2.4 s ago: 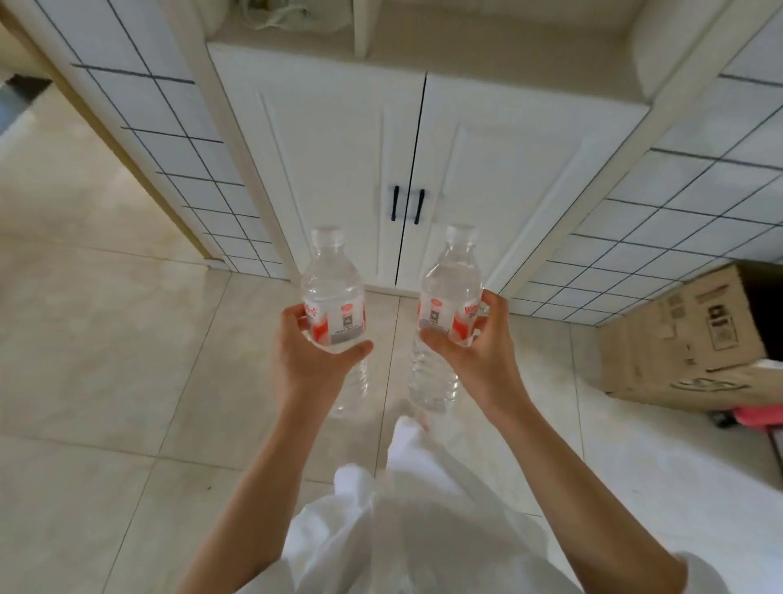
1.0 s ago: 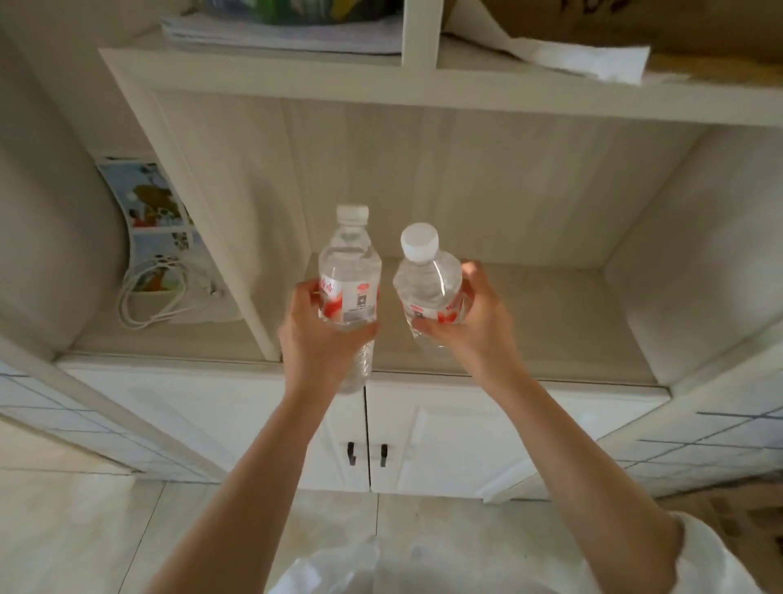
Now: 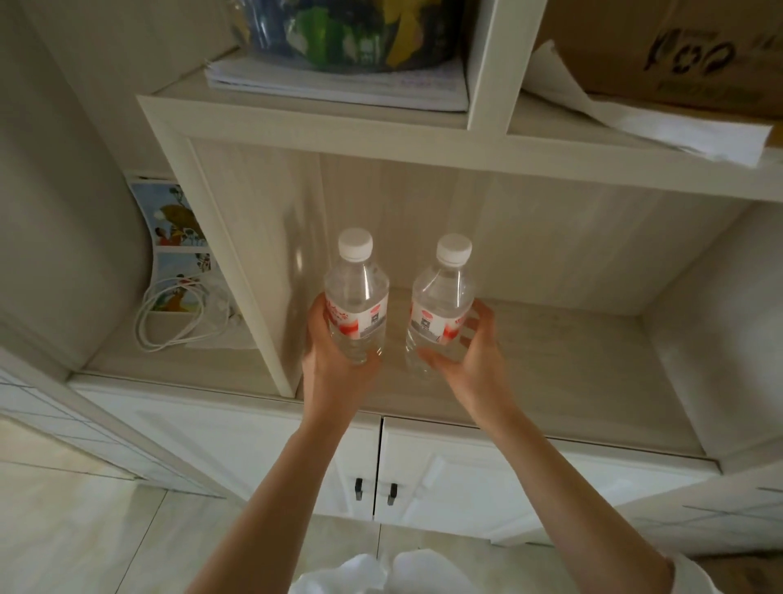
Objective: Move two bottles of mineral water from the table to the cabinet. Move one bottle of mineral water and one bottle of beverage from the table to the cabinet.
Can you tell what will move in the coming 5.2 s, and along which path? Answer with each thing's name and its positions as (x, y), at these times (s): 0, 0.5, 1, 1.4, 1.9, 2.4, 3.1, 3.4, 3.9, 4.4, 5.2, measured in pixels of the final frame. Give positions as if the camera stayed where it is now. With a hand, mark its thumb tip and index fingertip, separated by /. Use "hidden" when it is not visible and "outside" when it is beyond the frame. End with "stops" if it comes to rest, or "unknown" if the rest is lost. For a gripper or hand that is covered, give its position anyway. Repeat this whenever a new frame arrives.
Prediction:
clear water bottle with red and white label: (357, 311) (353, 268) (348, 255) (352, 246) (361, 253) (361, 253) hidden hidden hidden hidden hidden
clear water bottle with red and white label: (438, 314) (419, 275) (406, 263) (409, 252) (412, 253) (412, 253) hidden hidden hidden hidden hidden
left hand: (386, 345)/(327, 293) (387, 287)/(322, 265) (380, 284)/(317, 256) (385, 284)/(322, 252) (373, 379)/(363, 359) outside unknown
right hand: (412, 350)/(458, 303) (402, 311)/(431, 271) (393, 299)/(420, 257) (405, 289)/(430, 261) (445, 367)/(449, 334) outside unknown

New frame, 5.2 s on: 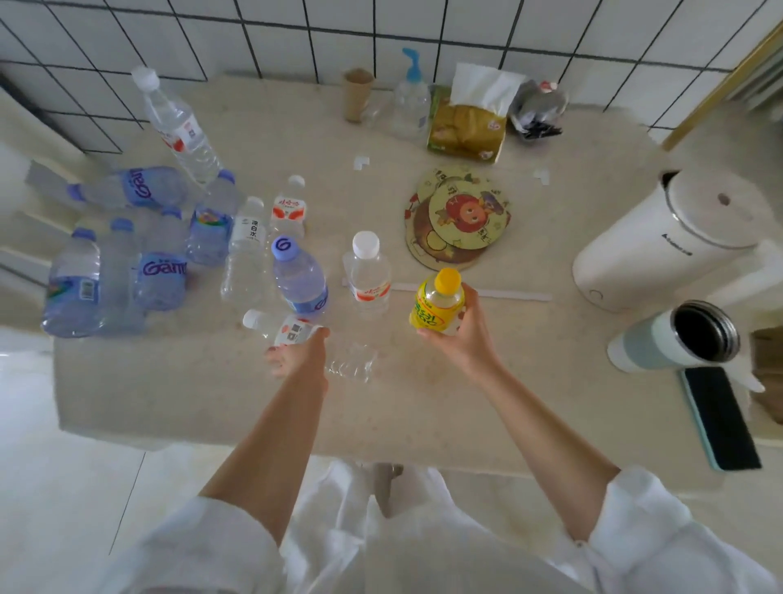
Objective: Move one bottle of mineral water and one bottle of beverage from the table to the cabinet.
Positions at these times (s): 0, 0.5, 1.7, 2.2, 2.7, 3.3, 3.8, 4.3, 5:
clear water bottle with red and white label: (311, 344) (311, 346) (331, 386) (367, 377) outside outside outside hidden hidden
yellow beverage bottle: (438, 306) (437, 306) (441, 329) (455, 378) outside outside hidden hidden hidden
left hand: (326, 329)/(284, 352) (332, 327)/(276, 358) (358, 385)/(340, 372) (383, 409)/(372, 366) outside outside outside unknown
right hand: (418, 333)/(450, 290) (412, 326)/(438, 294) (414, 352)/(435, 326) (420, 386)/(456, 378) outside outside unknown

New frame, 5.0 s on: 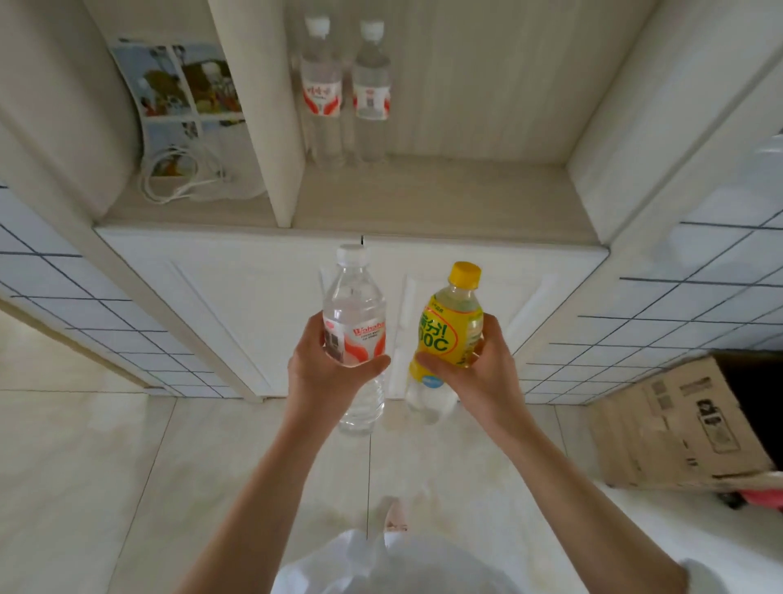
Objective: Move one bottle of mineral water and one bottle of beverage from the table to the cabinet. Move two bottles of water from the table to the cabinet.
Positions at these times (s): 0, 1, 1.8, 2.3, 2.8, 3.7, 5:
clear water bottle with red and white label: (356, 342) (402, 122) (400, 138) (416, 114) (418, 104) (416, 93) hidden
yellow beverage bottle: (447, 339) (464, 111) (456, 139) (465, 116) (464, 107) (461, 103) hidden
left hand: (386, 363)/(349, 328) (431, 141)/(388, 107) (419, 179)/(385, 133) (430, 157)/(389, 110) (433, 144)/(387, 104) (408, 150)/(388, 115) outside
right hand: (418, 358)/(453, 322) (440, 143)/(477, 114) (434, 183)/(465, 150) (443, 160)/(474, 133) (442, 149)/(473, 124) (455, 160)/(470, 152) outside

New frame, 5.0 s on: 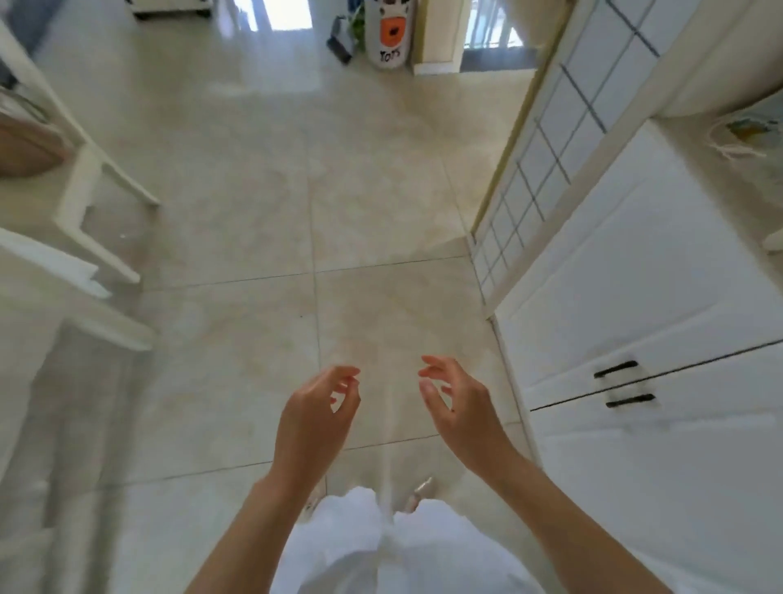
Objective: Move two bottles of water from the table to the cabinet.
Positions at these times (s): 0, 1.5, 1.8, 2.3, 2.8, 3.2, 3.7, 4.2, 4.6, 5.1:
left hand: (352, 386)/(359, 376) outside outside outside outside outside outside outside outside outside
right hand: (422, 381)/(421, 360) outside outside outside outside outside outside outside outside outside

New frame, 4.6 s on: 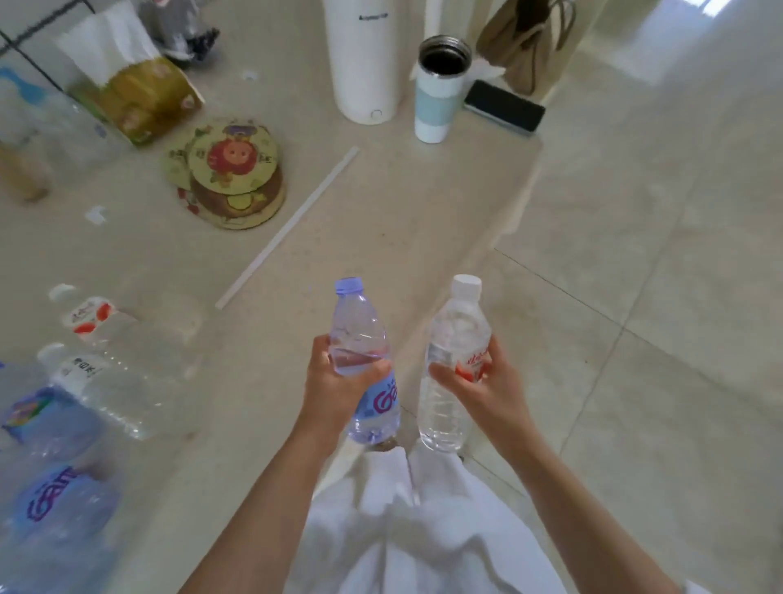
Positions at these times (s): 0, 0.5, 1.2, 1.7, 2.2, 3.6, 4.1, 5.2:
blue Ganten water bottle: (365, 364) (595, 449) outside outside outside hidden hidden hidden
clear water bottle with red and white label: (454, 365) (720, 545) outside outside outside hidden hidden hidden
left hand: (389, 369)/(355, 343) (622, 478)/(603, 425) outside outside outside unknown
right hand: (430, 373)/(452, 334) (694, 535)/(713, 530) outside outside outside unknown

